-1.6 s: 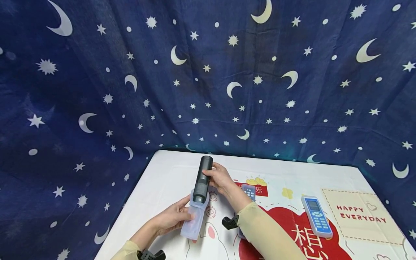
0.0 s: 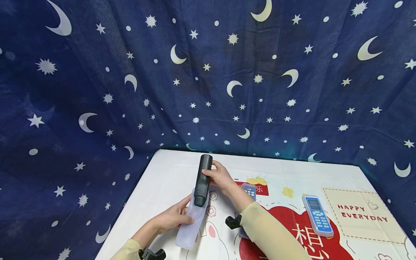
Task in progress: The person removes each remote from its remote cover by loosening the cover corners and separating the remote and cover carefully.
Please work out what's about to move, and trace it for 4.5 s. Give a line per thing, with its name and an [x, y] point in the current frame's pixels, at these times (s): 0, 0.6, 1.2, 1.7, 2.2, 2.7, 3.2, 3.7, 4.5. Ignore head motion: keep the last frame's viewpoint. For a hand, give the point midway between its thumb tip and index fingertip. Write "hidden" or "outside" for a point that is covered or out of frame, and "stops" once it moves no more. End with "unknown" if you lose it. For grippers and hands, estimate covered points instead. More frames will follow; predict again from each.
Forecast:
black remote with colored buttons: [202, 181] [211, 166] [201, 172] [195, 192] [192, 195] [191, 193] [190, 194] [192, 196] [193, 197]
translucent silicone remote cover: [191, 223] [189, 216] [174, 205] [169, 198] [172, 196] stops
left hand: [196, 208] [190, 207] [173, 197] [168, 191] [173, 189] [174, 188] [170, 188] stops
right hand: [205, 167] [214, 157] [200, 175] [196, 197] [191, 201] [189, 200] [189, 202] [191, 204] [193, 207]

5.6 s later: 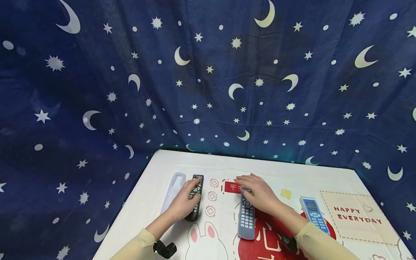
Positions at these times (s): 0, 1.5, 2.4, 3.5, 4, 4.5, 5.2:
black remote with white buttons: [247, 212] [247, 212] [248, 212] [254, 187] [253, 184] [252, 187] [253, 207]
translucent silicone remote cover: [247, 213] [247, 213] [248, 212] [254, 188] [253, 185] [252, 188] [253, 208]
left hand: [201, 186] [241, 206] [244, 212] [248, 187] [248, 186] [248, 189] [247, 208]
right hand: [239, 186] [262, 200] [256, 206] [256, 185] [256, 185] [256, 188] [255, 210]

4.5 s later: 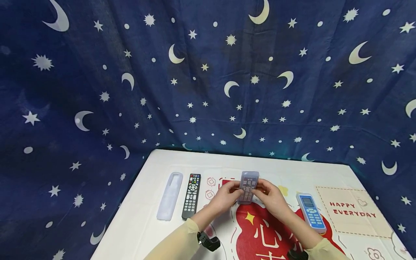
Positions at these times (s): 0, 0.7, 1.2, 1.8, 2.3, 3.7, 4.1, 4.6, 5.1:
black remote with white buttons: [248, 188] [247, 208] [246, 216] [245, 202] [246, 193] stops
translucent silicone remote cover: [248, 188] [247, 208] [247, 218] [245, 204] [246, 195] [247, 199] stops
left hand: [245, 188] [244, 206] [244, 206] [244, 194] [246, 187] [249, 190] [248, 189] [243, 181] [243, 177]
right hand: [253, 186] [252, 208] [254, 200] [252, 192] [253, 187] [253, 179] [253, 179] [251, 182] [251, 182]

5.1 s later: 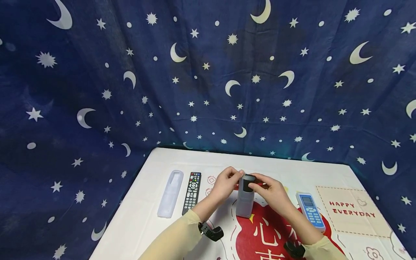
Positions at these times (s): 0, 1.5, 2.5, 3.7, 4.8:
black remote with white buttons: [246, 194] [245, 190] [247, 192] [245, 193] [246, 184]
translucent silicone remote cover: [245, 198] [242, 205] [245, 204] [243, 206] [244, 211]
left hand: [243, 175] [248, 189] [240, 196] [237, 203] [253, 196]
right hand: [251, 181] [247, 171] [249, 173] [247, 176] [248, 172]

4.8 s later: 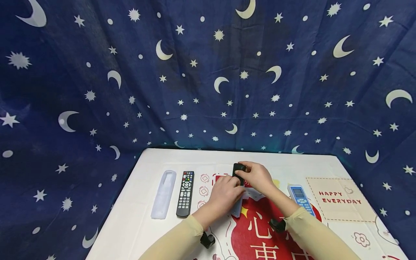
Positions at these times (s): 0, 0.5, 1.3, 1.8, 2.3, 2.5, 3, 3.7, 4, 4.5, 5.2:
translucent silicone remote cover: [237, 207] [239, 210] [237, 194] [236, 198] [237, 200] [238, 201] [238, 204] stops
left hand: [246, 192] [247, 201] [232, 196] [236, 193] [239, 192] [240, 196] [240, 199] [239, 201] [240, 202] [239, 197] [239, 196]
right hand: [240, 168] [239, 168] [246, 160] [241, 161] [240, 167] [240, 168] [241, 167] [241, 164] stops

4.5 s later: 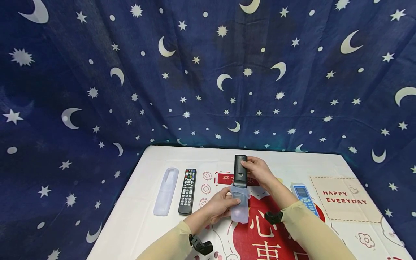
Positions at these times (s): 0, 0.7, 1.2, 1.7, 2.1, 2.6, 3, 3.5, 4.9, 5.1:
translucent silicone remote cover: [240, 204] [238, 204] [240, 204] [240, 205] [240, 207] [240, 206] [240, 208] [239, 210] [237, 214] [235, 213]

